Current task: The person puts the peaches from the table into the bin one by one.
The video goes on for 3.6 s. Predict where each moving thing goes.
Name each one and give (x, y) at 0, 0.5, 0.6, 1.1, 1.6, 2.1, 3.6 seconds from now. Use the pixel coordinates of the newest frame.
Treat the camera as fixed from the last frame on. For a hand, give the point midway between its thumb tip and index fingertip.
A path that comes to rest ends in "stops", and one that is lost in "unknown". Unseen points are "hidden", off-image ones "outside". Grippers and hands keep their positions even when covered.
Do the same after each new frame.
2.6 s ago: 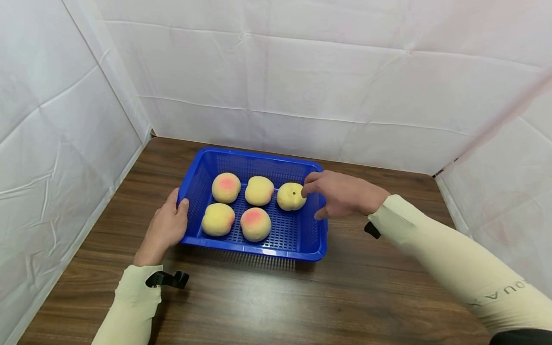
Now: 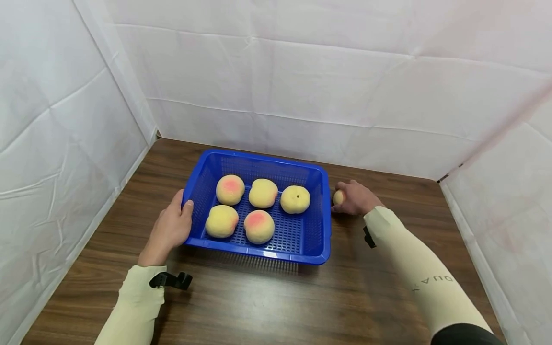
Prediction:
yellow peach with pink blush: (347, 198) (347, 198) (347, 197) (347, 198) (351, 196) (356, 191) hidden
right hand: (334, 199) (336, 198) (335, 198) (336, 198) (341, 196) (346, 193) unknown

